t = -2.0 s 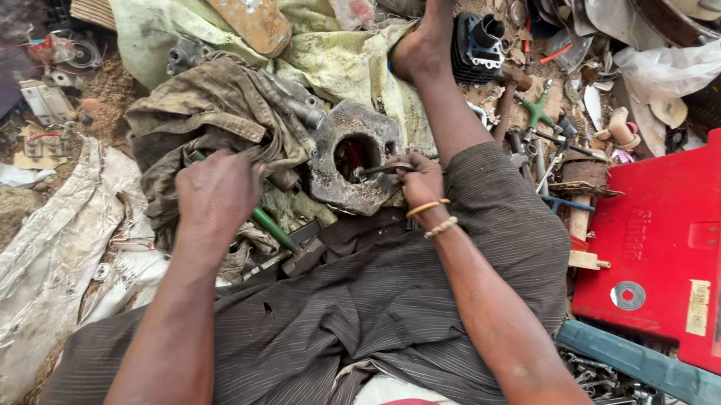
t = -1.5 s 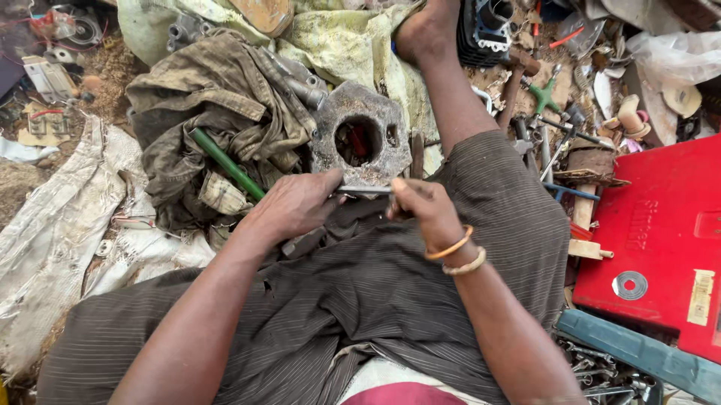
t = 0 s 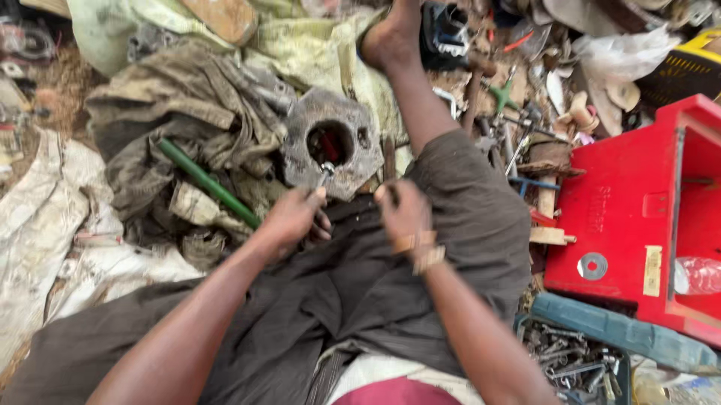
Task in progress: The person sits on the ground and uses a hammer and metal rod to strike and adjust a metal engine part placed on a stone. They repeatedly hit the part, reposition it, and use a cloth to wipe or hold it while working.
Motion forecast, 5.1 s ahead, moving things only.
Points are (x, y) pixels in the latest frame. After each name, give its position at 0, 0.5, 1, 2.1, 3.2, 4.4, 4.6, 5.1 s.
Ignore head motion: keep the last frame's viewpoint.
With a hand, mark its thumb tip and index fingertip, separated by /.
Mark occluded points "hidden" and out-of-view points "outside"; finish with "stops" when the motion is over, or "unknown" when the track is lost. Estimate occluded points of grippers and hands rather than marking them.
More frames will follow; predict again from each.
L-shaped metal hex key: (321, 182) (292, 189) (303, 197) hidden (301, 192) (284, 186) (273, 185) (269, 195)
rusty metal chisel: (389, 161) (391, 172) (334, 205) (338, 200) (365, 156) (372, 143) (382, 140) (413, 227)
left hand: (321, 196)/(323, 206) (292, 202)/(284, 209) (298, 202)/(285, 206) (291, 209)/(287, 207) (290, 202)/(291, 195) (275, 184)/(257, 193) (254, 196)/(238, 205) (254, 189)/(235, 201)
right hand: (376, 191)/(382, 188) (385, 182)/(394, 176) (346, 215)/(349, 207) (346, 212)/(358, 216) (362, 177)/(374, 182) (378, 171)/(390, 154) (380, 174)/(390, 160) (382, 236)/(383, 231)

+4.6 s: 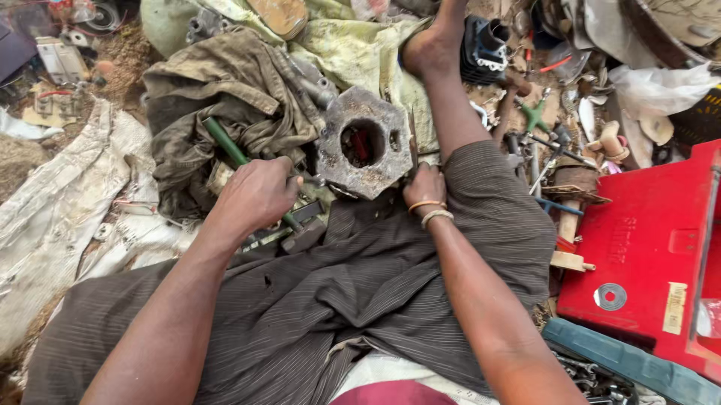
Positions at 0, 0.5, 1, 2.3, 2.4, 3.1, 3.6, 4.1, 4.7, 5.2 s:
L-shaped metal hex key: (310, 179) (303, 189) hidden (107, 206) stops
rusty metal chisel: (412, 152) (444, 229) (339, 222) (416, 168) stops
dirty olive-brown cloth: (225, 107) (225, 107) (225, 107) (225, 107) (225, 107) (225, 107) (216, 103) (190, 71) (195, 106) (231, 200)
cast metal engine part: (311, 81) (311, 81) (311, 81) (311, 81) (311, 81) (311, 81) (302, 87) (279, 67) (292, 87) hidden
small copper ring: hidden hidden hidden hidden hidden hidden hidden hidden (356, 158) (335, 285)
left hand: (294, 185)/(278, 192) (296, 178)/(277, 188) (300, 185)/(278, 193) (182, 232)/(167, 226) (84, 235)/(68, 225) (303, 195)/(315, 121) (293, 144)/(299, 137) (282, 161)/(270, 108) (281, 145)/(292, 123) (322, 202)/(324, 188)
right hand: (407, 184)/(418, 171) (412, 234)/(414, 230) (334, 242)/(346, 242) (398, 200)/(399, 197) (403, 197)/(404, 194) (392, 198)/(393, 195) (358, 182)/(362, 175) (297, 144)/(299, 139) (366, 163)/(367, 162) (345, 285)/(345, 275)

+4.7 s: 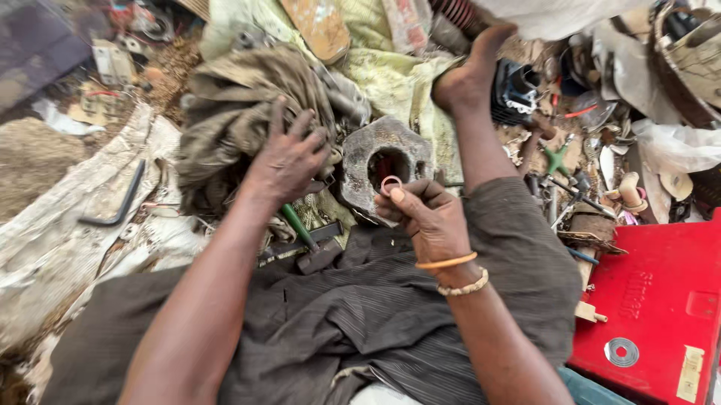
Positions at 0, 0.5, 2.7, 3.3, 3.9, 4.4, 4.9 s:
dirty olive-brown cloth: (248, 113) (267, 209) (154, 131) (168, 137) (168, 132) (131, 109) (145, 128)
cast metal engine part: (338, 107) hidden (307, 120) (299, 123) (286, 135) (274, 139) (269, 152)
small copper ring: (391, 186) (352, 313) hidden hidden hidden hidden hidden
left hand: (318, 160)/(332, 141) (347, 223)/(351, 208) (95, 155)/(78, 158) (254, 124)/(224, 109) (267, 150)/(249, 136) (225, 129)/(173, 101) (241, 200)/(195, 166)
right hand: (400, 193)/(401, 192) (362, 315)/(363, 304) (396, 164)/(400, 165) (284, 83)/(310, 84) (284, 180)/(320, 129) (270, 174)/(308, 135) (270, 187)/(315, 150)

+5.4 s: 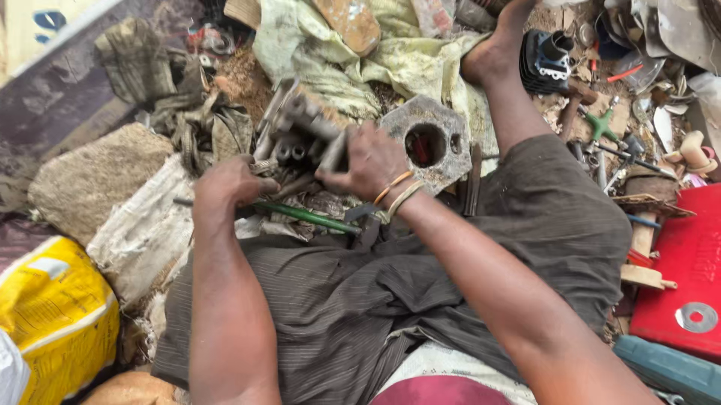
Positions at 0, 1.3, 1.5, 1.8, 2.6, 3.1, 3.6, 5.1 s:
green-handled hammer: (320, 220) (320, 220) (320, 220) (320, 220) (320, 220) (320, 220) (320, 220) (434, 281)
dirty olive-brown cloth: (203, 129) (229, 146) stops
cast metal engine part: (306, 135) (321, 101) (329, 100) (340, 107) (351, 117) (356, 122) (348, 125) (348, 125)
left hand: (281, 189)/(248, 172) (395, 179)/(361, 112) (382, 181)/(368, 114) (390, 151)/(334, 94) (388, 156)/(350, 116) (395, 185)/(372, 127) (329, 148)/(310, 142) (383, 151)/(363, 145)
right hand: (322, 178)/(361, 139) (321, 42)/(334, 61) (339, 53)/(348, 73) (322, 30)/(331, 39) (446, 104)/(442, 110) (472, 193)/(481, 163) (452, 220)/(462, 213) (409, 253)/(405, 247)

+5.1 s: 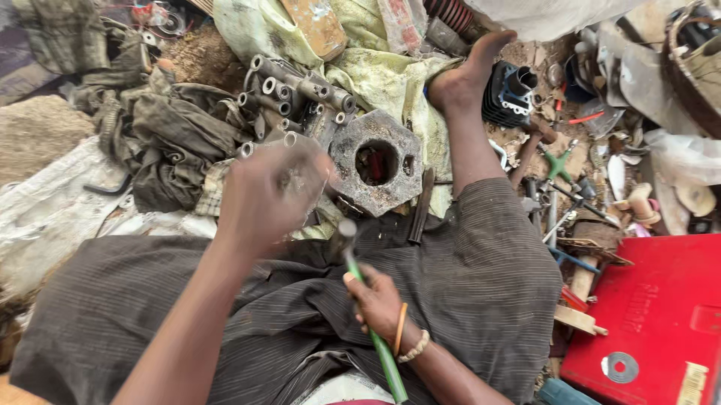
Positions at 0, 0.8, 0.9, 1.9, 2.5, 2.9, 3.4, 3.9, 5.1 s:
green-handled hammer: (368, 306) (505, 180) (567, 161) (505, 168) (384, 286) (383, 303) (396, 260) (403, 257) (392, 277)
cast metal engine part: (293, 118) (286, 118) (286, 124) (292, 145) (313, 145) (313, 145) (313, 145) (313, 145) (306, 131)
left hand: (321, 168)/(306, 156) (316, 143)/(301, 144) (317, 143)/(301, 146) (316, 158)/(295, 153) (441, 129)/(437, 125) (458, 134)/(446, 125) (261, 38)/(245, 21) (183, 70)/(142, 31) (351, 189)/(321, 139)
right hand: (347, 274)/(346, 266) (497, 156)/(474, 157) (506, 144)/(477, 146) (487, 182)/(470, 184) (395, 260)/(390, 282) (429, 171)/(412, 185) (510, 36)/(505, 42) (523, 28)/(500, 28) (382, 254)/(381, 267)

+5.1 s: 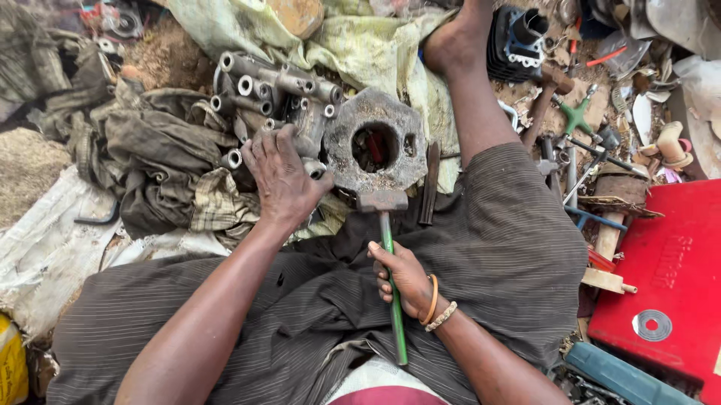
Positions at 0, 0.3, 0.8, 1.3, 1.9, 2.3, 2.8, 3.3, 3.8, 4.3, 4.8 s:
green-handled hammer: (390, 264) (401, 253) (387, 169) (397, 185) (553, 142) (462, 152) (541, 126) (417, 239) (415, 264) (407, 239) (411, 246)
cast metal engine part: (276, 121) (279, 116) (282, 118) (287, 130) (282, 126) (283, 129) (284, 125) (266, 105) (273, 134) stops
left hand: (335, 178)/(293, 129) (325, 183)/(289, 132) (319, 175)/(289, 130) (298, 155)/(282, 128) (294, 153)/(282, 128) (290, 154)/(281, 134) (290, 151)/(283, 132) (336, 163)/(272, 109) (329, 195)/(287, 144) (328, 238)/(332, 233) (337, 236)/(340, 222)
right hand: (375, 244)/(377, 257) (403, 229)/(392, 240) (406, 143)/(388, 158) (410, 161)/(391, 171) (510, 137)/(465, 146) (453, 149)/(427, 165) (488, 112)/(454, 124) (414, 221)/(412, 242) (407, 234)/(405, 255) (398, 219)/(402, 236) (403, 231)/(399, 238)

